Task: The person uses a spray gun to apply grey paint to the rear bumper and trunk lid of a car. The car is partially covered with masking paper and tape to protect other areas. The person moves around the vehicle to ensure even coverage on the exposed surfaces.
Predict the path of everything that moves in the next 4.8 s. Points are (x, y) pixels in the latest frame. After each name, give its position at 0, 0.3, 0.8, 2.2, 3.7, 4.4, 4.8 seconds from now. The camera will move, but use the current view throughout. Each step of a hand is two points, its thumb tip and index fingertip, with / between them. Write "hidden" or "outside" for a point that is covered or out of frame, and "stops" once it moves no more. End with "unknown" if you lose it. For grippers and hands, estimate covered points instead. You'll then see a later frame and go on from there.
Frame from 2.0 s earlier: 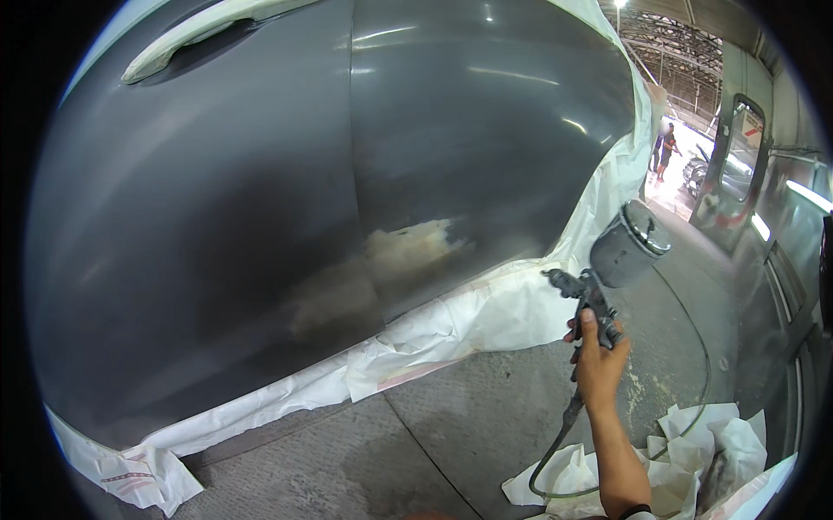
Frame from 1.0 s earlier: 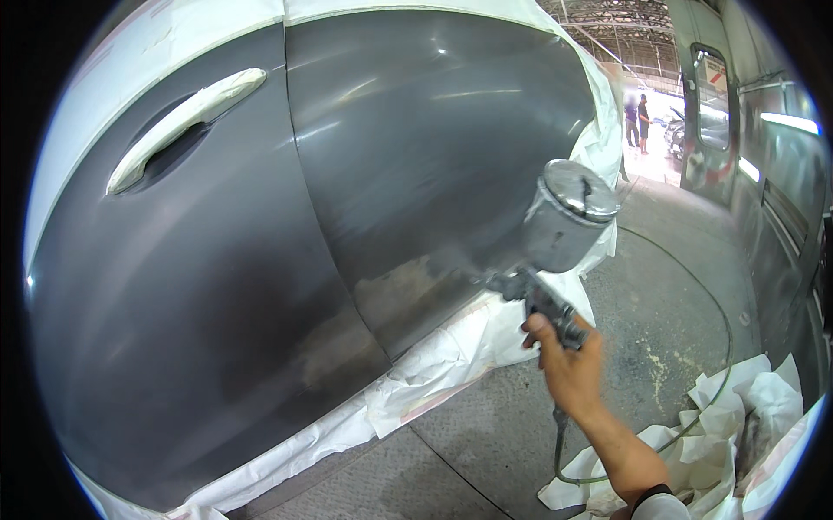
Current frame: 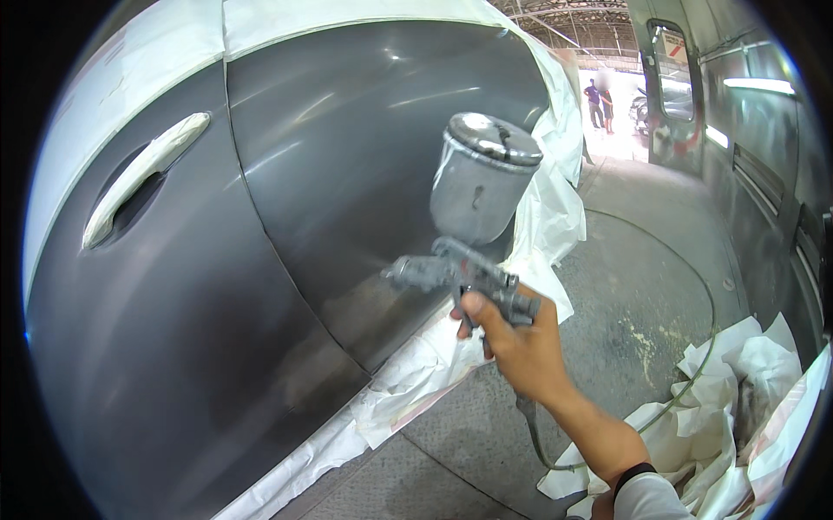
grey metal paint spray gun: (476, 252) (555, 221) (513, 286) (487, 265) (406, 183) (405, 119) (431, 37)
left hand: outside outside outside outside/(493, 519) outside/(488, 501) stops
right hand: (470, 294)/(465, 276) (538, 243)/(534, 256) (517, 310)/(509, 322) (472, 313)/(473, 298) (397, 219)/(393, 234) (397, 143)/(395, 167) (411, 49)/(409, 95)

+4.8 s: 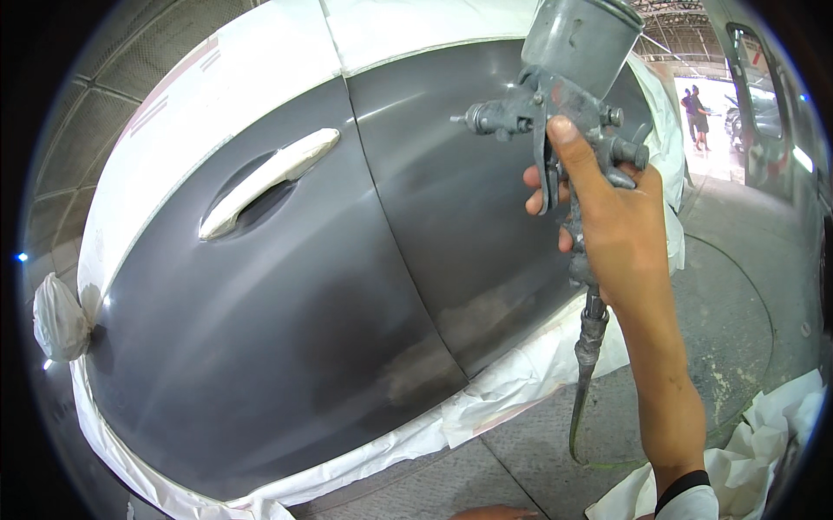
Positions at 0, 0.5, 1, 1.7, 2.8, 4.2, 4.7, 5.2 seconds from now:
grey metal paint spray gun: (568, 107) (632, 263) (513, 382) (468, 437) (548, 402) (441, 461) (427, 459) (480, 438)
left hand: outside/(538, 510) outside/(542, 517) outside outside outside outside outside outside
right hand: (555, 124)/(547, 154) (634, 294)/(620, 296) (511, 432)/(515, 407) (463, 492)/(472, 455) (529, 436)/(531, 435) (430, 511)/(445, 490) (407, 515)/(418, 494) (454, 487)/(476, 466)

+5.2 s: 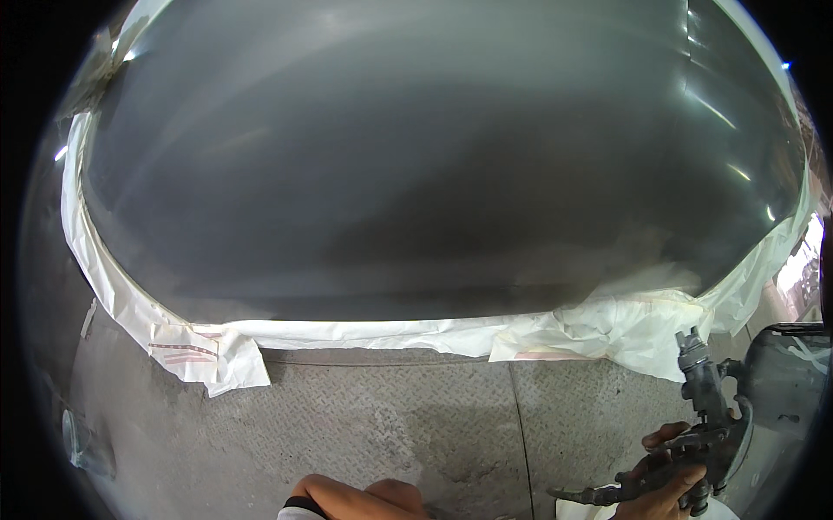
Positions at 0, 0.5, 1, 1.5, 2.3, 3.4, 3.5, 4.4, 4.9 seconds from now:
grey metal paint spray gun: (729, 409) (675, 345) (558, 384) (670, 425) (645, 437) (618, 416) (602, 415) (551, 407) (624, 413)
right hand: (693, 467)/(661, 436) (602, 449)/(635, 374) (530, 454)/(560, 415) (639, 442)/(629, 439) (613, 458)/(605, 446) (575, 449)/(586, 435) (562, 451)/(579, 433) (517, 441)/(533, 421) (604, 422)/(594, 420)

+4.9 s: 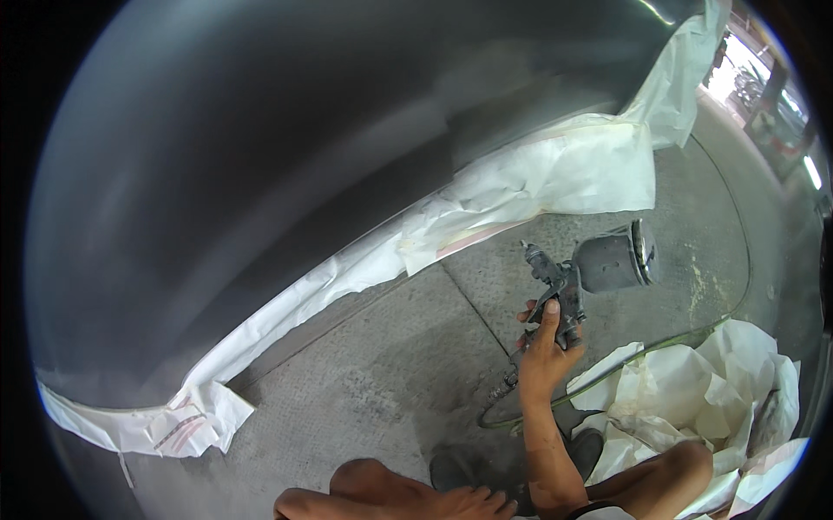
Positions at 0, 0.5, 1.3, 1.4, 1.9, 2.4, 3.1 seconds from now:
grey metal paint spray gun: (573, 279) (591, 230) (595, 226) (618, 208) (666, 197) (640, 200) (665, 171)
left hand: outside/(513, 501) outside/(522, 484) (527, 482)/(525, 454) (533, 481)/(531, 451) (528, 474)/(529, 445) stops
right hand: (550, 302)/(538, 302) (570, 250)/(556, 260) (577, 263)/(564, 268) (596, 239)/(583, 244) (644, 205)/(630, 218) (622, 235)/(603, 240) (645, 203)/(629, 215)

